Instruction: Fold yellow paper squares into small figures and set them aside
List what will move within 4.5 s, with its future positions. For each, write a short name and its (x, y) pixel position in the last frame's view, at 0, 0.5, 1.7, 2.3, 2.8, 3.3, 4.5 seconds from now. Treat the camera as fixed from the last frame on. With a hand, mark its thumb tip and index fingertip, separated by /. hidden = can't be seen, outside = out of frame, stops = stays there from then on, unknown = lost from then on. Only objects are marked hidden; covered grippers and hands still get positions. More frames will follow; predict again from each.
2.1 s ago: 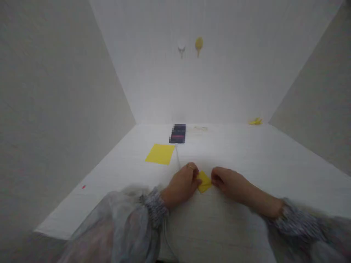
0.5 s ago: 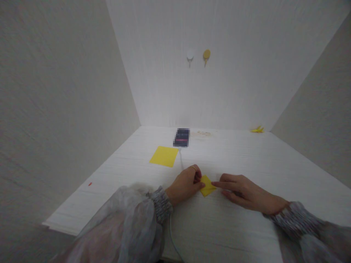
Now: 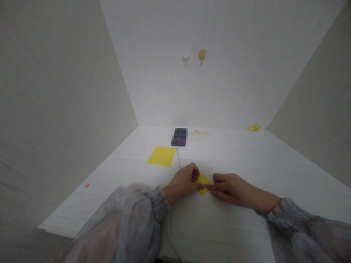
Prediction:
left hand: (204, 188)/(199, 176) (201, 186)/(200, 180) (203, 184)/(210, 183) (205, 184)/(208, 184) (205, 186)/(208, 184) stops
right hand: (215, 193)/(208, 193) (221, 190)/(221, 197) (216, 186)/(209, 181) (216, 185)/(210, 187) (213, 186)/(214, 188) (212, 184)/(215, 188) (212, 180)/(213, 184)

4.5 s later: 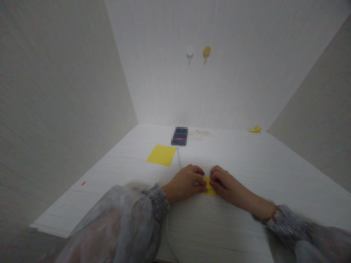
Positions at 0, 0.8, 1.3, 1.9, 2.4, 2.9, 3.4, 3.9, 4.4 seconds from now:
left hand: (208, 191)/(208, 187) (208, 191)/(208, 189) (208, 189)/(209, 189) (209, 190)/(213, 188) (209, 190)/(212, 190) (209, 192)/(212, 191) (208, 193)/(214, 187) (208, 192)/(217, 190) (210, 199)/(213, 193)

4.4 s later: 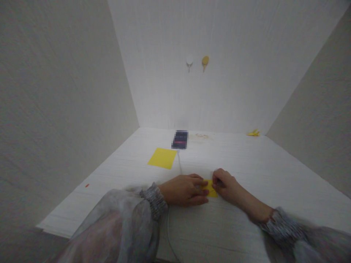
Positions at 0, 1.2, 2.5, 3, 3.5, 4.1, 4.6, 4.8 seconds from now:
left hand: (207, 203)/(210, 196) (203, 200)/(207, 201) (197, 197)/(205, 199) (198, 198)/(204, 198) (201, 196)/(202, 198) (201, 195)/(201, 196) stops
right hand: (216, 184)/(215, 185) (214, 188)/(211, 191) (212, 195)/(211, 191) (211, 189)/(214, 193) (212, 190)/(213, 193) (212, 191)/(214, 194) (212, 190)/(208, 185) (212, 191)/(204, 192)

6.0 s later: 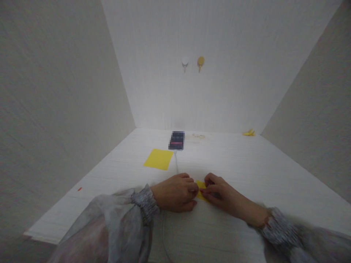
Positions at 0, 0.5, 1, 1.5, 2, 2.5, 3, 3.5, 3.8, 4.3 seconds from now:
folded yellow origami paper: (201, 190) (201, 191) (202, 192) (203, 193) (205, 193) (207, 194) (203, 180) (201, 177) (200, 168) (202, 179)
left hand: (196, 205)/(194, 199) (195, 202)/(196, 203) (195, 201)/(198, 202) (194, 197)/(202, 198) (201, 194)/(203, 192) (201, 196)/(200, 186) (201, 173)/(195, 172) (197, 167)/(195, 172) (194, 161)/(192, 167) (204, 176)/(199, 173)
right hand: (204, 194)/(204, 199) (204, 195)/(203, 199) (204, 195)/(202, 200) (207, 190)/(202, 186) (208, 189)/(203, 183) (211, 192)/(205, 180) (209, 178)/(207, 168) (208, 177)/(210, 167) (207, 169)/(212, 160) (205, 173)/(206, 163)

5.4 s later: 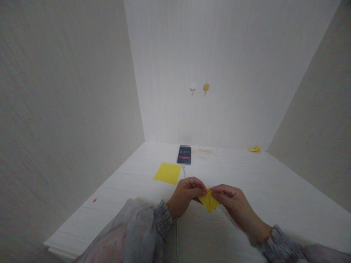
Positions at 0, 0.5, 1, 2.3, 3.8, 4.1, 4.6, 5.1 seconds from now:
folded yellow origami paper: (210, 201) (211, 204) (209, 201) (207, 208) (204, 209) (206, 200) stops
left hand: (207, 192)/(204, 190) (209, 197)/(204, 192) (208, 197)/(203, 187) (207, 199)/(199, 185) (207, 202)/(197, 186) (206, 197)/(201, 188) (207, 206)/(204, 192) (208, 199)/(206, 195)
right hand: (213, 194)/(209, 191) (216, 196)/(213, 196) (211, 193)/(210, 198) (209, 197)/(210, 203) (206, 200)/(208, 206) (210, 192)/(209, 200) (208, 194)/(209, 200) (207, 193)/(208, 200)

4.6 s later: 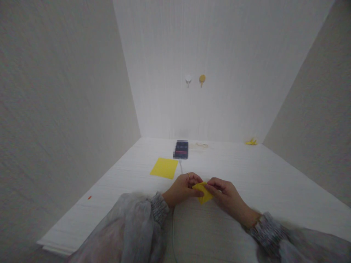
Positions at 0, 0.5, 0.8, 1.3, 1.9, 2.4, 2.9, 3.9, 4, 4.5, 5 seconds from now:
folded yellow origami paper: (203, 193) (204, 194) (202, 190) (200, 190) (200, 189) (204, 184) (204, 185) (201, 188) stops
left hand: (205, 196)/(202, 183) (206, 190)/(203, 186) (202, 181)/(200, 183) (202, 181)/(199, 183) (204, 181)/(200, 183) (201, 181)/(195, 173) (201, 181)/(203, 179) (202, 185)/(203, 182) (201, 184)/(203, 181) (200, 184)/(203, 184) (201, 182)/(204, 184)
right hand: (206, 185)/(206, 191) (205, 185)/(205, 191) (207, 187)/(203, 180) (208, 192)/(209, 193) (207, 189)/(205, 191) (208, 183)/(207, 180) (208, 187)/(205, 182) (206, 194)/(205, 193) (207, 193)/(204, 192) (211, 194)/(203, 194) (211, 195)/(204, 194)

